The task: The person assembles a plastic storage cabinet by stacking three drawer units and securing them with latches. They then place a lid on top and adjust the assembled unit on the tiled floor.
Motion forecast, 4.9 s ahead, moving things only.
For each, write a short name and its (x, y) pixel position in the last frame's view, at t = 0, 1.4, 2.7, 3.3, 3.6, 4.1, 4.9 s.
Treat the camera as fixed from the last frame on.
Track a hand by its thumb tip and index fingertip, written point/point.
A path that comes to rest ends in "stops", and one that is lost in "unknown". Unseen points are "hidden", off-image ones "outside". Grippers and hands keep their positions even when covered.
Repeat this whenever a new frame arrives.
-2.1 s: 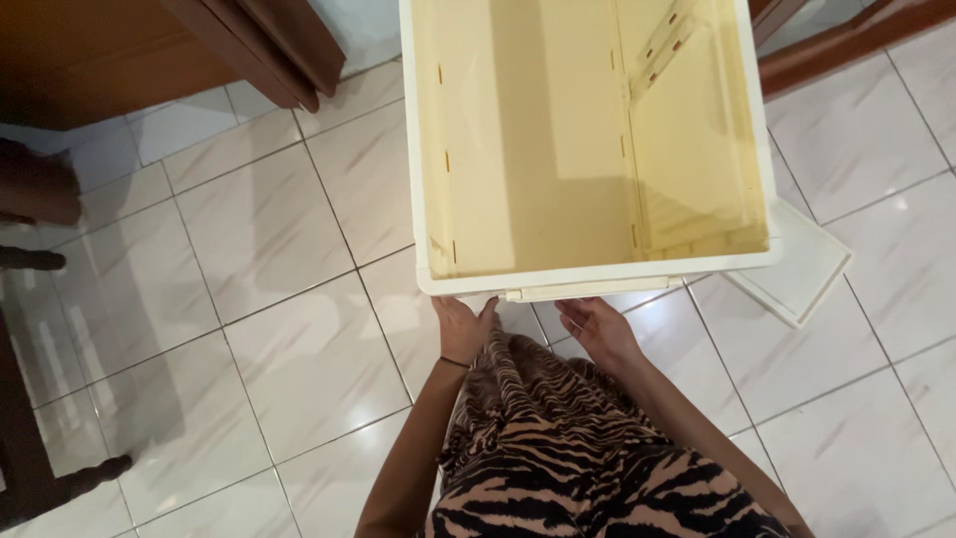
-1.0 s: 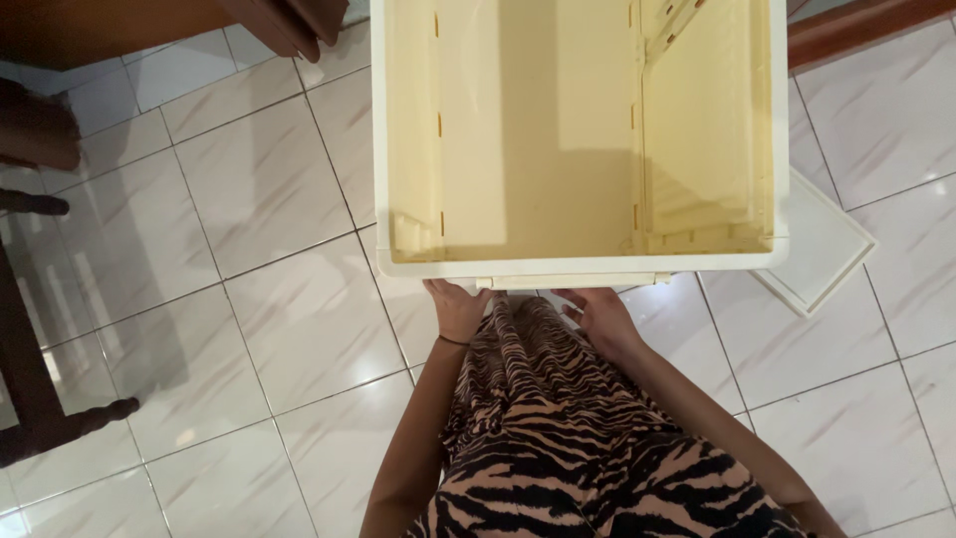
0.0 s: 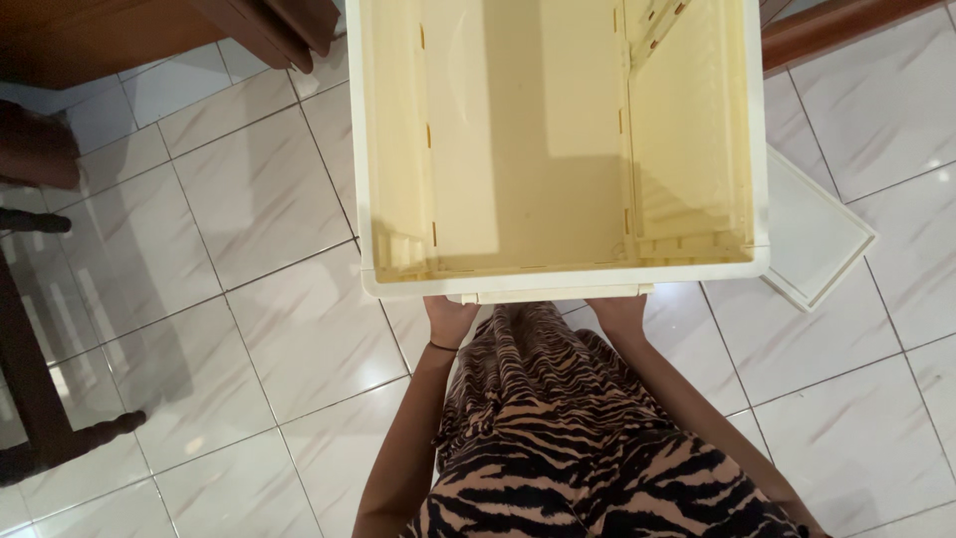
cream plastic storage cabinet: (556, 152) (476, 107) stops
cream rectangular plastic lid: (807, 235) (807, 235) (807, 235) (737, 271) (707, 270) (714, 267) (720, 257)
left hand: (483, 289)/(463, 268) (539, 324)/(533, 318) (673, 317)/(664, 316) (655, 304)/(643, 311) (663, 289)/(641, 282) (684, 297)/(657, 288) (680, 255)/(672, 242)
right hand: (583, 285)/(593, 270) (610, 300)/(644, 273) (801, 314)/(821, 289) (710, 351)/(702, 336) (783, 317)/(801, 308) (759, 303)/(762, 301) (772, 366)/(769, 357)

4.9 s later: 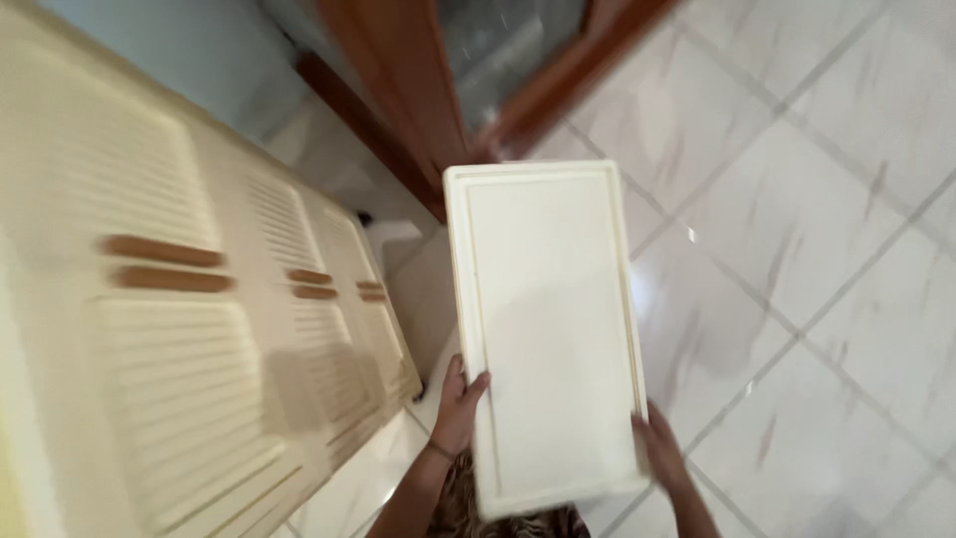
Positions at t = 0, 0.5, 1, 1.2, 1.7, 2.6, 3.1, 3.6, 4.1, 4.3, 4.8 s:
cream rectangular plastic lid: (548, 332) (538, 269) (290, 335) (132, 444) outside outside outside outside outside outside outside
left hand: (490, 373)/(486, 355) (395, 481)/(320, 410) outside outside outside outside outside outside outside outside outside
right hand: (635, 410)/(636, 395) (648, 426)/(647, 398) (556, 468)/(526, 387) outside outside/(131, 500) outside/(180, 500) outside/(251, 455) outside outside outside outside

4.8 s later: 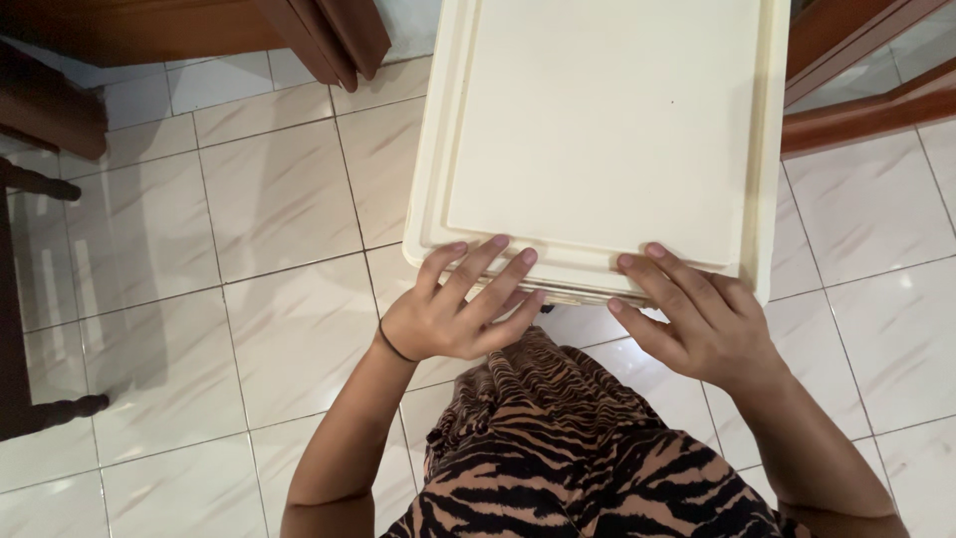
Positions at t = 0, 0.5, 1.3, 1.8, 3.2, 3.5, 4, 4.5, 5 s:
cream plastic storage cabinet: (575, 296) (575, 296) (575, 296) (539, 299) (558, 264) (518, 278) (486, 247) (469, 242) (420, 254)
cream rectangular plastic lid: (605, 108) (606, 108) (604, 105) (566, 69) (494, 116) (469, 113) (476, 48) (469, 45) (463, 73)
left hand: (527, 290)/(537, 288) (530, 307)/(515, 295) (539, 293)/(541, 261) (448, 269)/(472, 235) (466, 378)/(462, 337) (394, 383)/(393, 347) (227, 245)/(223, 211) (331, 198)/(310, 155) (571, 235)/(562, 201)
right hand: (623, 308)/(612, 295) (615, 321)/(639, 305) (639, 310)/(652, 291) (642, 319)/(657, 264) (662, 120)/(668, 77) (629, 160)/(634, 116) (606, 183)/(589, 164) (677, 189)/(704, 145) (680, 233)/(711, 206)

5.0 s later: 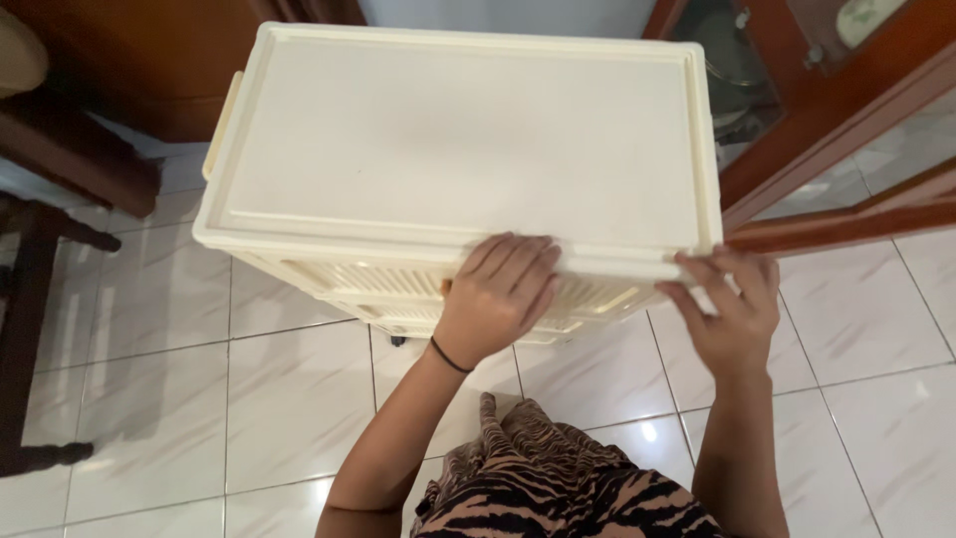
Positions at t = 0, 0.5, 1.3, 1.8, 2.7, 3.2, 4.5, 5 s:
cream plastic storage cabinet: (426, 290) (446, 326) (489, 218) (489, 218) (489, 218) (489, 218) (452, 344) (489, 302)
cream rectangular plastic lid: (471, 142) (485, 188) (503, 197) (503, 197) (503, 197) (503, 197) (459, 202) (493, 149)
left hand: (559, 278)/(550, 249) (655, 341)/(638, 261) (660, 368)/(674, 282) (658, 373)/(674, 286) (660, 379)/(676, 288) (650, 377)/(665, 287) (430, 271)/(421, 250) (325, 284)/(274, 238)
right hand: (659, 284)/(684, 260) (621, 389)/(647, 364) (716, 371)/(718, 346) (708, 309)/(690, 279) (700, 326)/(719, 263) (732, 316)/(711, 287) (602, 383)/(620, 364) (691, 241)/(705, 228)

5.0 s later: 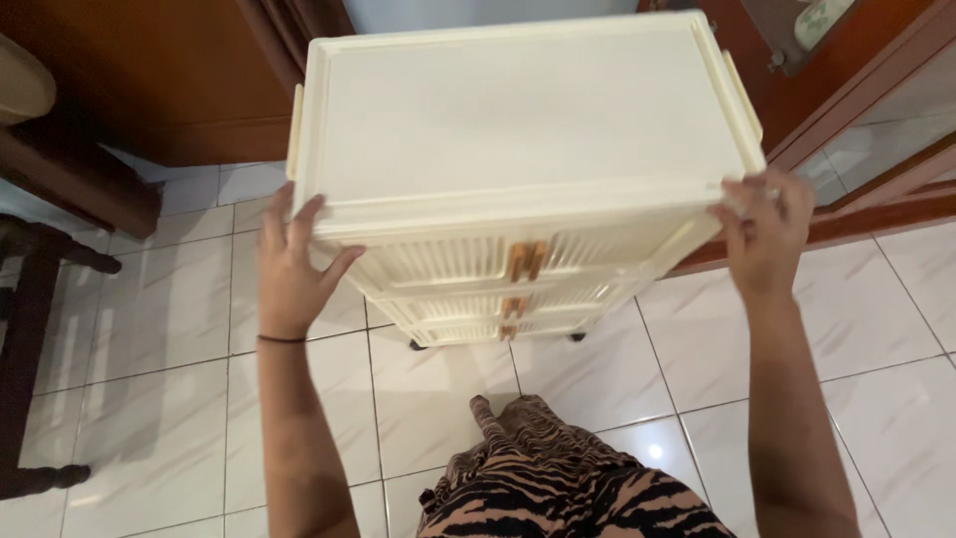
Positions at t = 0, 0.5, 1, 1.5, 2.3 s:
cream plastic storage cabinet: (515, 272) (513, 252) (519, 233) (534, 194) (527, 183)
cream rectangular plastic lid: (523, 120) (516, 94) (526, 78) (543, 39) (541, 36)
left hand: (364, 246)/(318, 199) (366, 227)/(319, 191) (360, 201)/(318, 164) (379, 176)/(332, 138) (376, 168)/(333, 131)
right hand: (712, 206)/(726, 190) (693, 187)/(725, 162) (691, 182)/(727, 155) (726, 135)/(764, 97) (720, 123)/(755, 91)

